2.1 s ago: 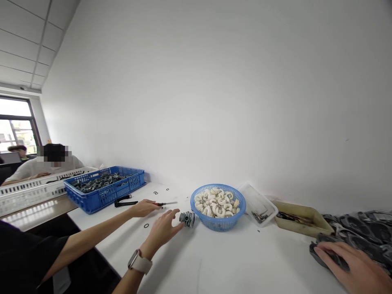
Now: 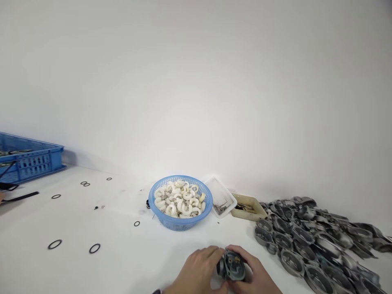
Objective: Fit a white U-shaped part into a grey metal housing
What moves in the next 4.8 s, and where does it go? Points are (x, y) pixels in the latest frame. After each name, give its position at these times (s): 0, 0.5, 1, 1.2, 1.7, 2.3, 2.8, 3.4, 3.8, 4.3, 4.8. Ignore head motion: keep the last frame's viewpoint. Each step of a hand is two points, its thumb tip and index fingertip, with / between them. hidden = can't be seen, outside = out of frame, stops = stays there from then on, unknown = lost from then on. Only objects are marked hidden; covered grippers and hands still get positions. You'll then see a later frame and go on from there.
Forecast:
grey metal housing: (232, 266) (229, 268) (230, 268) (229, 269) (230, 267) (232, 275) (232, 276) (231, 269) stops
white U-shaped plastic part: hidden hidden hidden (195, 201) (231, 228) (235, 261) (227, 246) (232, 257) stops
left hand: (221, 287)/(229, 255) (229, 292)/(226, 247) (224, 287)/(224, 249) (224, 286)/(229, 257) (225, 270)/(229, 251) (229, 268)/(237, 252) (230, 253)/(229, 248) (220, 281)/(224, 238) (221, 276)/(229, 248) (227, 270)/(229, 248) (230, 273)/(234, 252)
right hand: (230, 281)/(223, 247) (220, 217)/(216, 203) (190, 214)/(187, 212) (191, 207)/(191, 207) (237, 223)/(231, 227) (236, 239)/(234, 250) (228, 261)/(224, 238) (230, 271)/(228, 246) (234, 272)/(228, 245) (245, 228)/(240, 224) (224, 215)/(220, 214)

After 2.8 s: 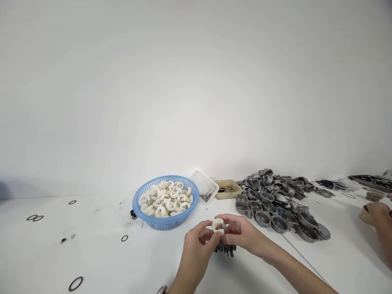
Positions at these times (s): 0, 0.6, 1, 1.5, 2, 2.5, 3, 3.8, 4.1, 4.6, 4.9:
grey metal housing: (225, 247) (223, 243) (224, 241) (224, 239) (225, 241) (224, 241) (225, 242) (224, 243) (224, 243) (225, 240) (228, 237)
white U-shaped plastic part: (217, 226) (223, 233) (223, 233) (221, 234) (222, 235) (222, 235) (222, 237) (222, 237) (222, 237) (222, 235) (224, 232)
small metal pin: hidden hidden hidden hidden hidden hidden hidden hidden (207, 195) (228, 217) (230, 225)
left hand: (221, 230)/(219, 227) (217, 256)/(214, 221) (217, 252)/(219, 228) (220, 245)/(220, 227) (223, 246)/(223, 229) (224, 246)/(223, 231) (224, 247)/(223, 232) (225, 248)/(223, 233) (225, 248)/(223, 233) (224, 243)/(225, 230) (227, 239)/(227, 229)
right hand: (220, 237)/(214, 221) (223, 244)/(218, 226) (226, 244)/(218, 226) (229, 207)/(225, 205) (210, 203)/(207, 202) (209, 204)/(208, 203) (207, 204)/(207, 204) (205, 199)/(206, 203) (208, 194)/(208, 198) (227, 211)/(229, 218) (230, 216)/(230, 222)

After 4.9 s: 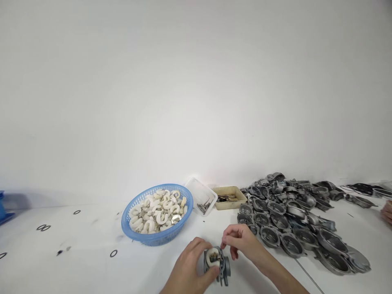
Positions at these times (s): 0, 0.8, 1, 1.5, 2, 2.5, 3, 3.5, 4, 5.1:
grey metal housing: (216, 265) (219, 264) (219, 264) (219, 264) (219, 264) (218, 265) (218, 266) (218, 266) (218, 265) (351, 259)
white U-shaped plastic part: (213, 257) (215, 258) (215, 259) (215, 259) (215, 259) (215, 259) (215, 260) (215, 259) (214, 259) (347, 254)
left hand: (215, 267)/(217, 253) (219, 267)/(218, 254) (219, 266)/(218, 254) (218, 268)/(218, 256) (220, 267)/(218, 258) (221, 268)/(217, 257) (221, 269)/(218, 257) (221, 269)/(217, 257) (220, 267)/(214, 247) (217, 275)/(215, 248)
right hand: (221, 237)/(223, 243) (218, 243)/(218, 244) (218, 244)/(218, 245) (221, 242)/(217, 249) (227, 254)/(220, 252) (228, 265)/(223, 256) (226, 264)/(223, 256) (226, 264)/(223, 257) (229, 280)/(213, 238) (348, 266)/(335, 228)

